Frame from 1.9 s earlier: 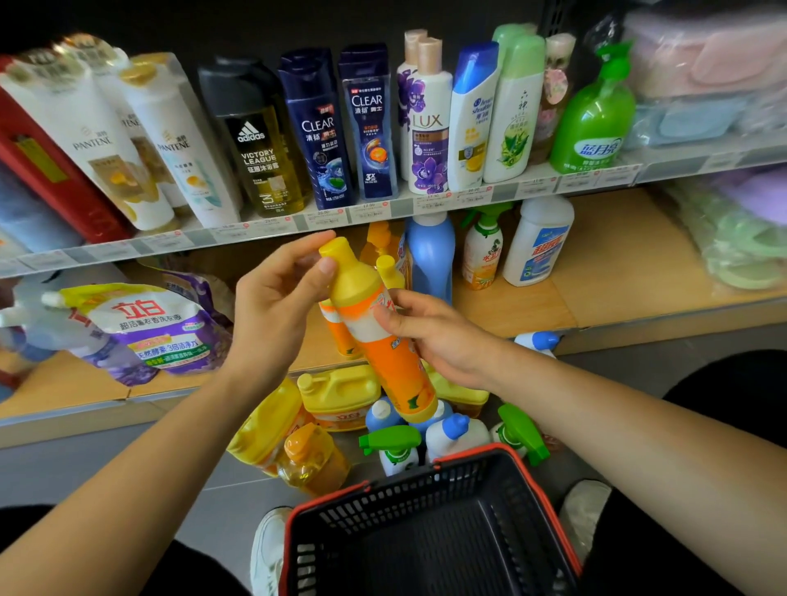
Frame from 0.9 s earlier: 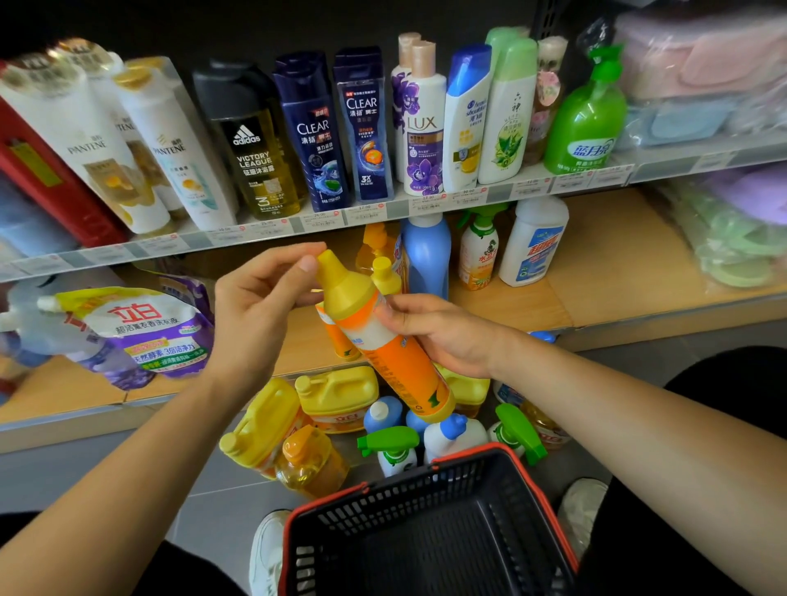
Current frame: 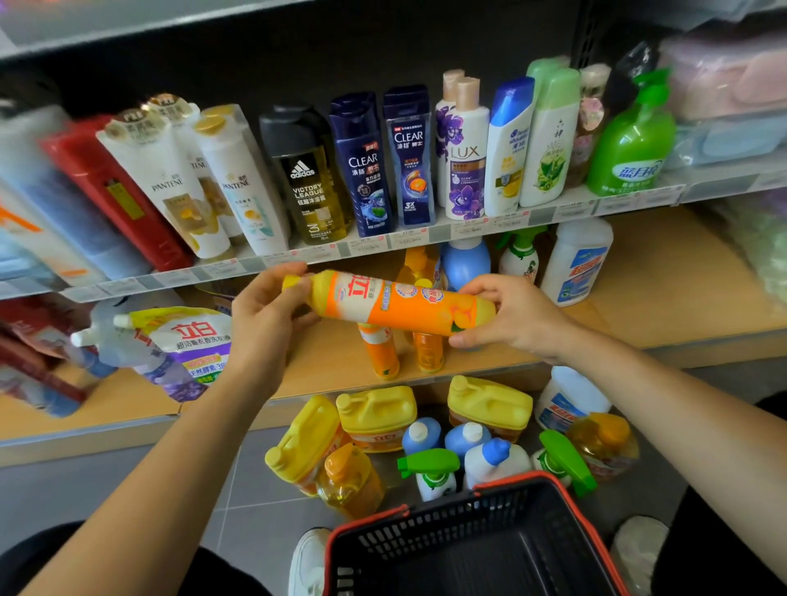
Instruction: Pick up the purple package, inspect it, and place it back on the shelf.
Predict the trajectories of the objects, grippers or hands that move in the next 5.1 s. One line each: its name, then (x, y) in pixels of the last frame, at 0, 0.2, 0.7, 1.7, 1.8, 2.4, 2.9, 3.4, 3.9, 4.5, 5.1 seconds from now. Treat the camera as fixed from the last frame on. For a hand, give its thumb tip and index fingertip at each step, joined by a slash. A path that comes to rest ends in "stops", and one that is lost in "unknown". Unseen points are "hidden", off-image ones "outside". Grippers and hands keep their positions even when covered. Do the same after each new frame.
orange dish soap bottle with yellow cap: (391, 304) (429, 325) (426, 353) (391, 331) (393, 336) (343, 313) (318, 345) (281, 351) (280, 344) (300, 320) (302, 307)
purple and white detergent pouch with yellow top: (191, 344) (191, 344) (191, 344) (191, 344) (191, 344) (191, 344) (191, 344) (191, 344) (213, 352) (204, 358) (262, 410)
left hand: (306, 282)/(308, 268) (343, 310)/(339, 289) (431, 380)/(422, 331) (400, 355)/(384, 315) (398, 357)/(383, 317) (328, 305)/(338, 308) (297, 363)/(296, 384) (249, 366)/(246, 362) (201, 319)/(197, 307) (192, 311)/(194, 306) (231, 317)/(239, 308)
right hand: (450, 345)/(453, 301) (447, 326)/(453, 280) (433, 310)/(422, 284) (428, 296)/(433, 265) (431, 292)/(438, 273) (403, 358)/(397, 322) (341, 326)/(348, 313) (268, 329)/(269, 320) (264, 315)/(274, 305) (288, 301)/(292, 273) (263, 333)/(267, 342)

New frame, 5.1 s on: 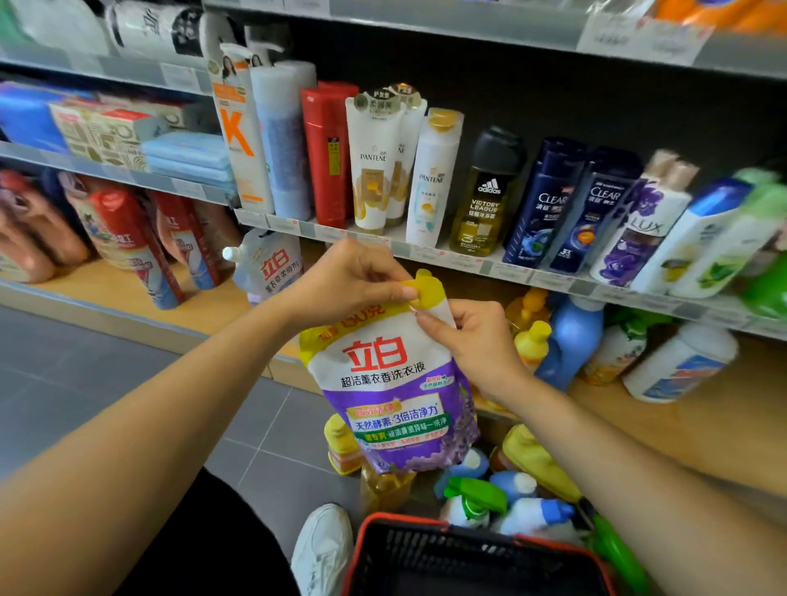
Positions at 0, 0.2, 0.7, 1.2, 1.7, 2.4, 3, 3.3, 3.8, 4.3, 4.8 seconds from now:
purple and white detergent pouch with yellow top: (391, 381) (435, 388) (522, 403) (499, 447) (572, 477) (560, 480) (570, 460) (545, 443) (497, 419) (523, 448) (518, 472)
left hand: (412, 292)/(418, 287) (413, 337)/(419, 321) (464, 350)/(464, 323) (552, 409)/(544, 369) (531, 386)/(552, 360) (545, 389)/(560, 385) (531, 415)/(527, 406) (547, 407)/(523, 414) (519, 360)/(514, 373) (519, 402)/(527, 350) (529, 402)/(514, 401)
right hand: (420, 316)/(417, 324) (466, 323)/(462, 329) (595, 352)/(597, 344) (546, 423)/(543, 385) (572, 397)/(560, 392) (565, 405)/(554, 396) (609, 384)/(599, 373) (622, 370)/(620, 347) (494, 457)/(509, 412) (554, 416)/(584, 459) (566, 478)/(550, 414)

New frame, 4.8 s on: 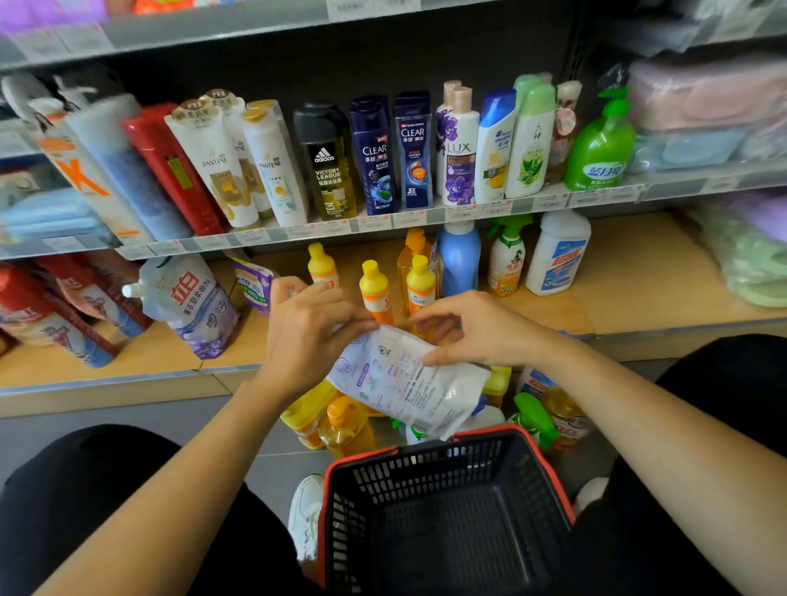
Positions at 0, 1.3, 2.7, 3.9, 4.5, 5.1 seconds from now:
purple and white detergent pouch with yellow top: (403, 375) (424, 394) (435, 361) (308, 366) (228, 361) (250, 307)
left hand: (373, 314)/(367, 319) (332, 317)/(336, 313) (348, 343)/(358, 352) (282, 311)/(264, 313) (213, 290)/(186, 288) (204, 256)/(200, 258)
right hand: (421, 361)/(406, 321) (396, 318)/(394, 319) (416, 288)/(412, 287) (428, 341)/(420, 341) (226, 397)/(232, 352) (284, 275)/(296, 286)

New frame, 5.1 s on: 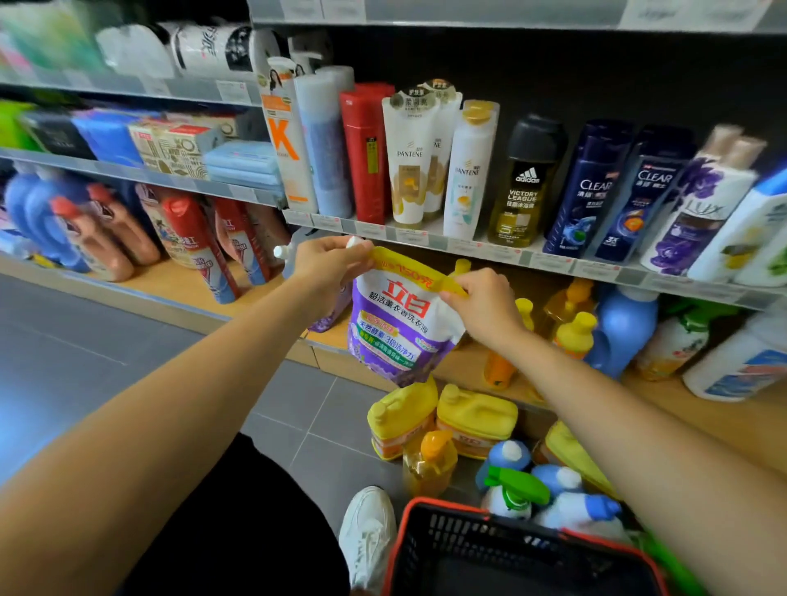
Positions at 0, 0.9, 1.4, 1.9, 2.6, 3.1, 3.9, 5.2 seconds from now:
purple and white detergent pouch with yellow top: (403, 317) (430, 313) (433, 309) (423, 312) (440, 316) stops
purple and white detergent pouch with yellow top: (387, 276) (387, 276) (383, 279) (366, 308) (468, 430) (587, 432) (602, 487) (721, 511)
left hand: (370, 248)/(366, 248) (376, 278)/(369, 276) (382, 268)/(384, 280) (354, 265)/(348, 284) (463, 321)/(465, 340) (502, 354)/(501, 344) (634, 437)/(636, 406) (644, 394)/(656, 359)
right hand: (441, 291)/(456, 310) (472, 303)/(476, 323) (459, 304)/(462, 321) (430, 341)/(445, 331) (486, 390)/(487, 410) (625, 416)/(613, 422) (629, 431)/(618, 422) (718, 411)/(698, 395)

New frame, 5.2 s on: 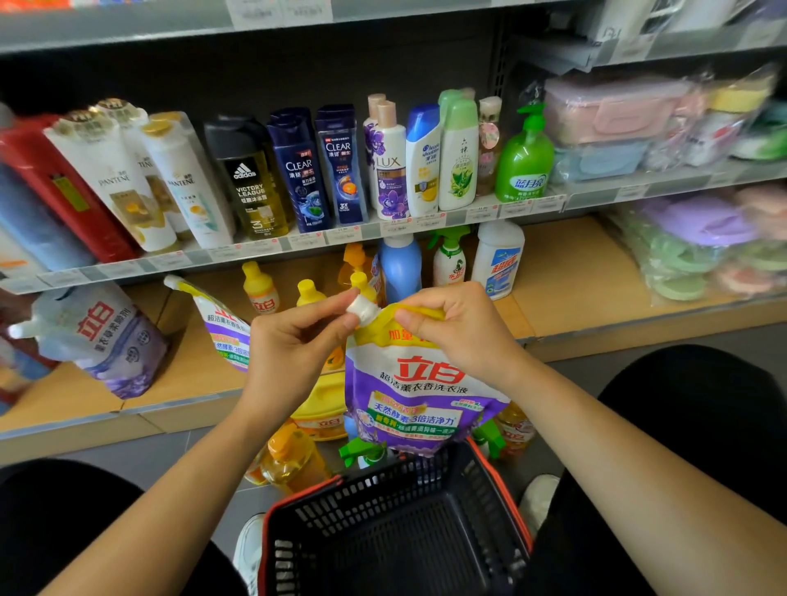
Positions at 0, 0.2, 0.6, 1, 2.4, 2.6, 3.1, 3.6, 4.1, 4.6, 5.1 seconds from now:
purple and white detergent pouch with yellow top: (416, 381) (414, 380) (412, 388) (417, 377) (365, 379) (381, 402) (395, 344) (393, 346) (394, 367) (380, 324) (378, 324)
left hand: (351, 321)/(350, 291) (358, 331)/(357, 295) (368, 325)/(370, 322) (365, 365)/(369, 352) (348, 318)/(339, 315) (362, 329)/(354, 323) (360, 391)/(363, 333) (323, 383)/(315, 368) (371, 396)/(364, 317) (340, 371)/(334, 345) (325, 339)/(326, 348)
right hand: (400, 310)/(391, 304) (400, 311)/(389, 303) (400, 312)/(387, 302) (411, 297)/(399, 291) (375, 319)/(364, 296) (380, 316)/(367, 315) (421, 275)/(407, 277) (426, 263)/(411, 264) (399, 291)/(384, 287) (429, 248)/(411, 247) (460, 274)/(449, 266)

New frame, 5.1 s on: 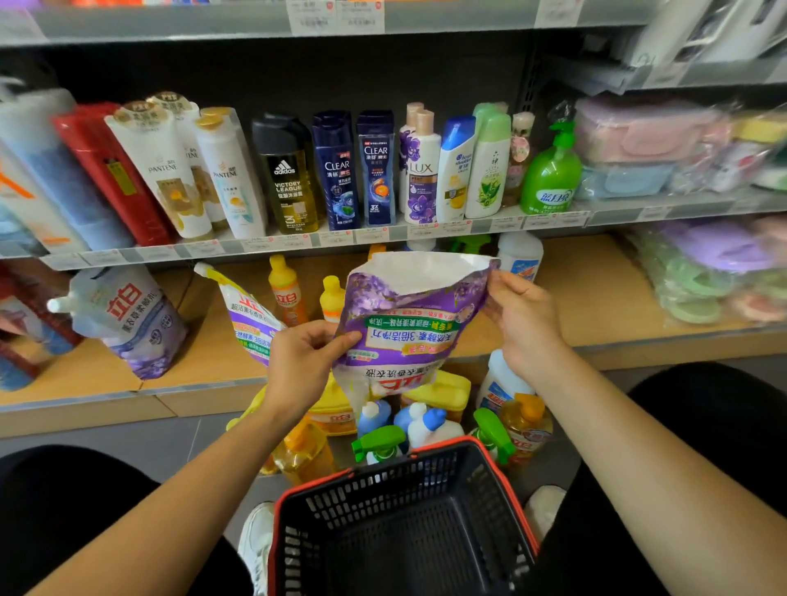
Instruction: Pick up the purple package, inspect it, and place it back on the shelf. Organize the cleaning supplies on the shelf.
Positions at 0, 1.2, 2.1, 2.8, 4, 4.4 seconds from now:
purple and white detergent pouch with yellow top: (406, 322) (327, 362) (194, 337) (203, 334) (193, 312) (194, 313)
left hand: (355, 332)/(356, 341) (217, 345)/(223, 352) (188, 297)/(184, 289) (233, 368)/(196, 331) (131, 328)/(97, 338) (84, 317)/(82, 328)
right hand: (486, 280)/(476, 272) (336, 308)/(328, 306) (220, 352)/(235, 351) (270, 326)/(278, 323) (213, 317)/(225, 308) (217, 332)/(230, 329)

